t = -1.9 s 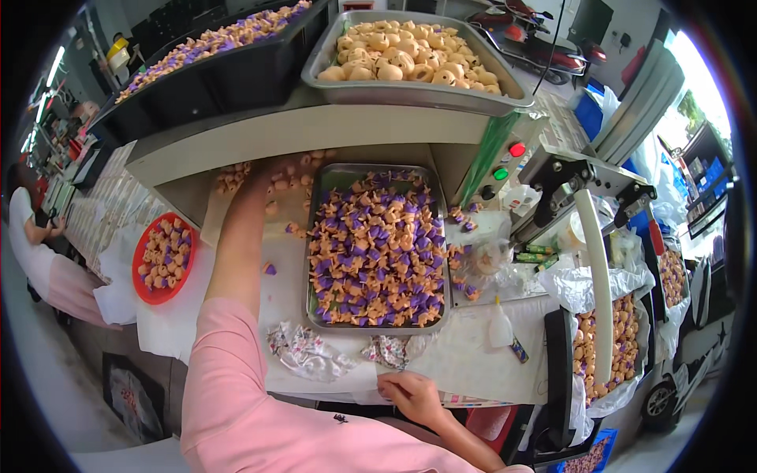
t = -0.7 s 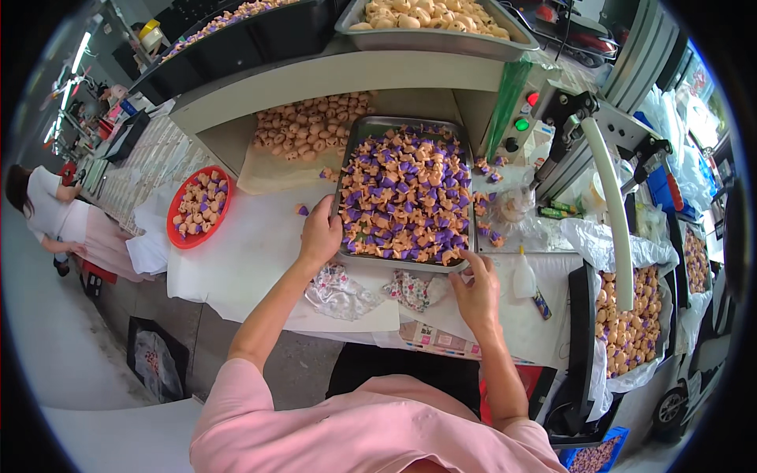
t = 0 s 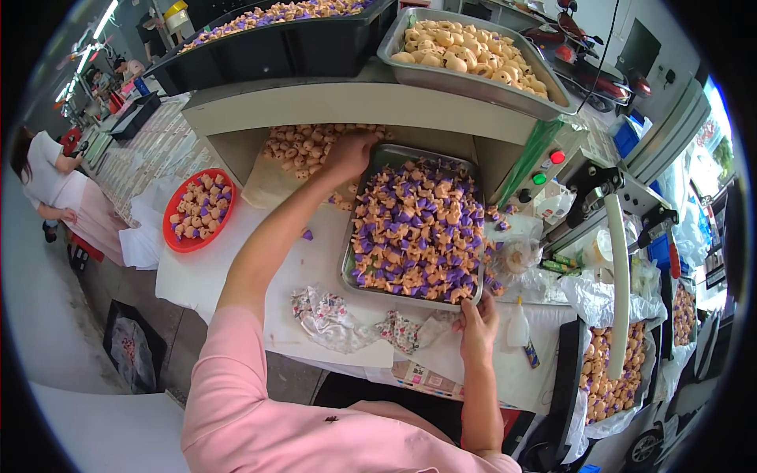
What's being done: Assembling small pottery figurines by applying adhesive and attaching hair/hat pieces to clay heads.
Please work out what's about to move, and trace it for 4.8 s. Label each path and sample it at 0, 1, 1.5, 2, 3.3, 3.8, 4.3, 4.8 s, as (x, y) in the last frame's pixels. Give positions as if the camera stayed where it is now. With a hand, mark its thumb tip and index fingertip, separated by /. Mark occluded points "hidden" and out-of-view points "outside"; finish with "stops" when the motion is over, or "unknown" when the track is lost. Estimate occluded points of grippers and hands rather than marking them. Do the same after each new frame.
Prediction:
metal tray of purple figurine bodies: (416, 228) (409, 210) (416, 199) (429, 172) stops
handful of purple figurine bodies: (492, 270) (492, 270) (492, 270) hidden (487, 254) (481, 269) (436, 144) hidden
left hand: (370, 148)/(375, 143) (391, 125)/(389, 123) (362, 119)/(361, 115) (365, 135)/(366, 125) (474, 260)/(491, 234) (478, 272)/(485, 255) (438, 140)/(439, 123) (432, 157)/(444, 133)
right hand: (465, 298)/(474, 286) (462, 273)/(462, 281) (476, 257)/(476, 263) (488, 206)/(489, 208) (477, 300)/(490, 276) (485, 287)/(487, 267) (448, 162)/(444, 136) (419, 299)/(411, 292)

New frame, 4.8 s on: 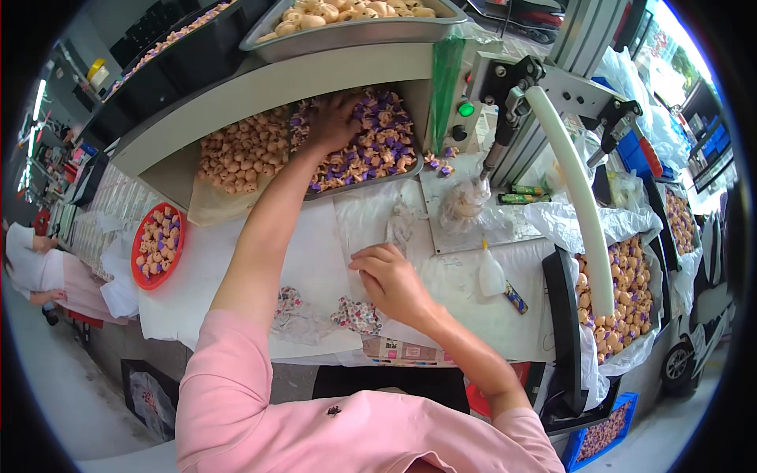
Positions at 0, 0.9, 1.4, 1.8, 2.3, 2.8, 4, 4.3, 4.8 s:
small cluster of purple figurine bodies: (441, 161) (443, 150) (448, 152) (457, 159) (450, 162) (373, 122) hidden hidden hidden
left hand: (357, 125)/(362, 98) (441, 169)/(447, 156) (448, 167)/(450, 156) (456, 169)/(459, 158) (451, 171)/(456, 157) (381, 108)/(380, 108) (295, 415)/(299, 409) (342, 372)/(340, 371) (364, 330)/(367, 334)
right hand: (368, 271)/(357, 266) (393, 266)/(384, 262) (390, 267)/(380, 264) (392, 266)/(381, 262) (392, 268)/(382, 264) (391, 267)/(382, 264) (464, 414)/(453, 419) (475, 387)/(465, 386) (456, 370)/(450, 373)

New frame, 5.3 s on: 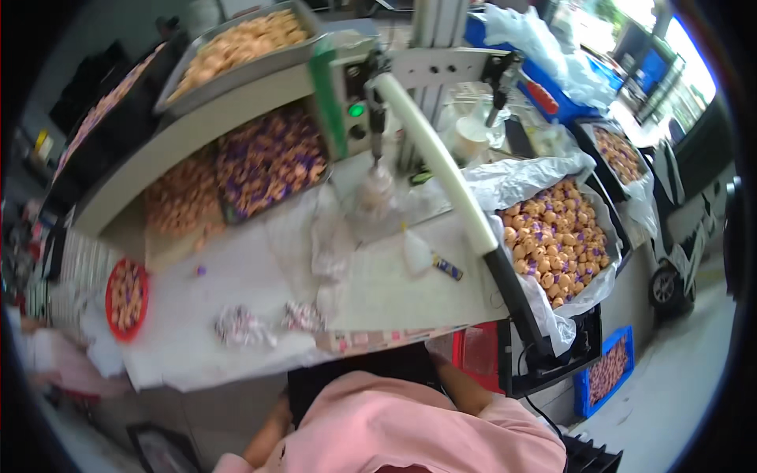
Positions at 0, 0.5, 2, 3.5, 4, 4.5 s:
white glue bottle with yellow nozzle: (415, 252) (415, 252) (341, 320) (348, 325) stops
blue patterned lighter: (447, 267) (447, 267) (444, 268) (368, 287) hidden hidden
left hand: (299, 366)/(309, 366) (282, 387)/(282, 382) (345, 319)/(346, 304) (362, 333)/(357, 314) stops
right hand: (423, 336)/(422, 337) (441, 343)/(437, 340) (448, 271)/(452, 256) (370, 271)/(371, 296) unknown

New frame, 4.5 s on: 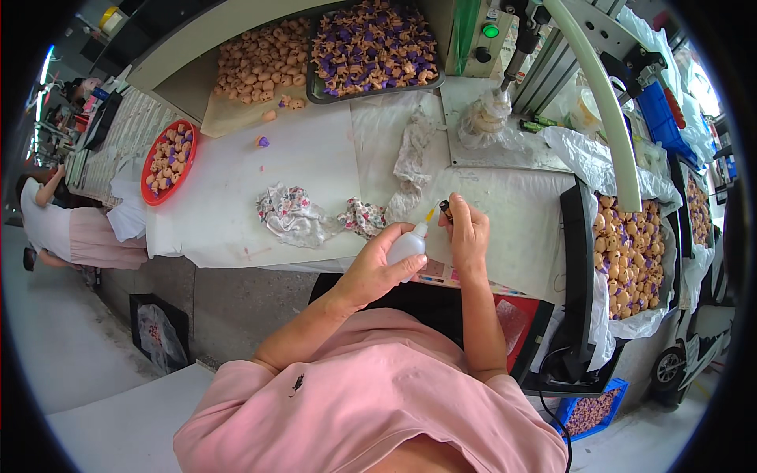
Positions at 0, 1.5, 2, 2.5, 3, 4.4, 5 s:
white glue bottle with yellow nozzle: (407, 245) (465, 204) (455, 205) (451, 206) (445, 219) (443, 217) (436, 215)
small figurine with purple body: (263, 142) (263, 142) (274, 110) hidden hidden hidden hidden
left hand: (426, 258)/(426, 236) (357, 181)/(359, 159) (285, 119)/(279, 108) (275, 74)/(263, 65) (292, 57)/(278, 39) (235, 42)/(245, 37) (251, 46)/(252, 37)

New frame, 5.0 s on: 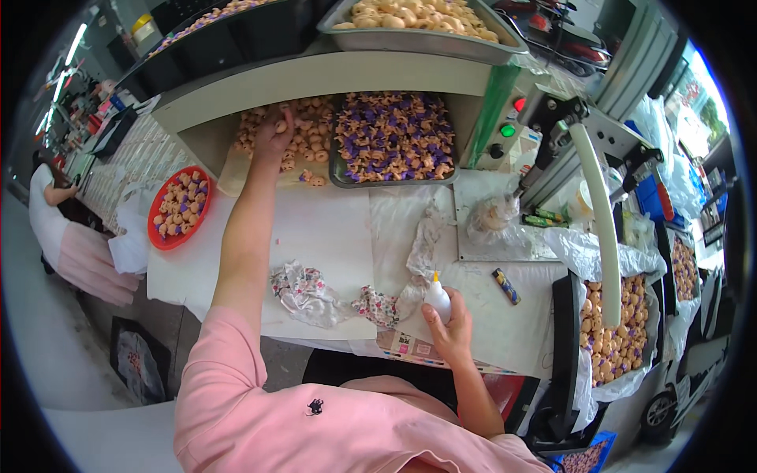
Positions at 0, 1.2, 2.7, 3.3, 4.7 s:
white glue bottle with yellow nozzle: (438, 300) (473, 296) (468, 309) (465, 310) (465, 315)
handful of beige figurine heads: (282, 123) (391, 283) (396, 304) stops
beige figurine head: hidden (404, 259) (417, 277) stops
left hand: (276, 105)/(278, 96) (389, 255)/(400, 247) (407, 281)/(417, 266) stops
right hand: (424, 307)/(438, 292) (456, 304)/(483, 285) (451, 309)/(474, 297) (447, 311)/(471, 300) (449, 317)/(471, 306)

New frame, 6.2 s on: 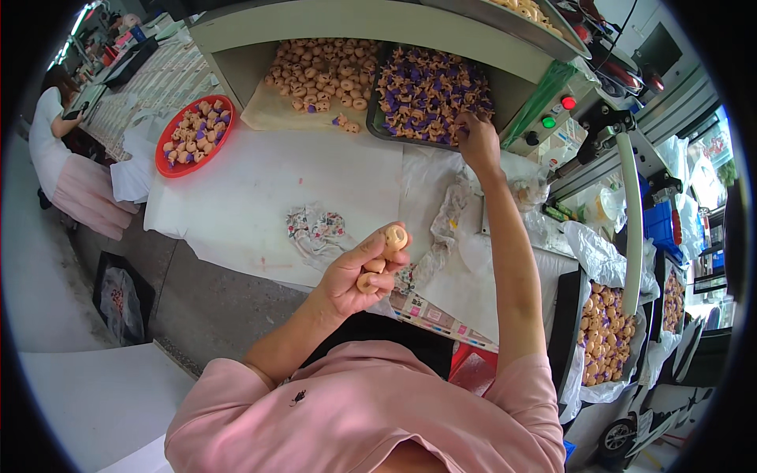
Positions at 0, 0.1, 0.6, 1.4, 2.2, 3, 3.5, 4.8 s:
long white press lever: (633, 222) (633, 222) (633, 222) (633, 222) (647, 105) hidden hidden (630, 224)
handful of beige figurine heads: (371, 274) (375, 266) (409, 264) (414, 272) (410, 272) (390, 244) (487, 208) (446, 221)
beige figurine head: (395, 238) (400, 227) (444, 247) (452, 264) (450, 243) (428, 218) (515, 192) hidden
purple and beige figurine body: (462, 128) (463, 130) (462, 249) (469, 266) (455, 226) (430, 201) (517, 181) hidden
assembled figurine with purple body: hidden hidden hidden hidden (536, 198) (607, 259) hidden hidden
left hand: (375, 235)/(396, 226) (382, 226)/(402, 217) (433, 245)/(444, 233) (446, 260)/(451, 251) (442, 241)/(452, 233) (421, 214)/(433, 209) (519, 196)/(515, 192) (474, 203)/(485, 198)
right hand: (463, 130)/(460, 116) (463, 135)/(463, 120) (465, 254)/(466, 234) (469, 267)/(467, 245) (662, 88)/(668, 79) (586, 260)/(597, 253) (570, 277)/(572, 268) (589, 252)/(610, 227)

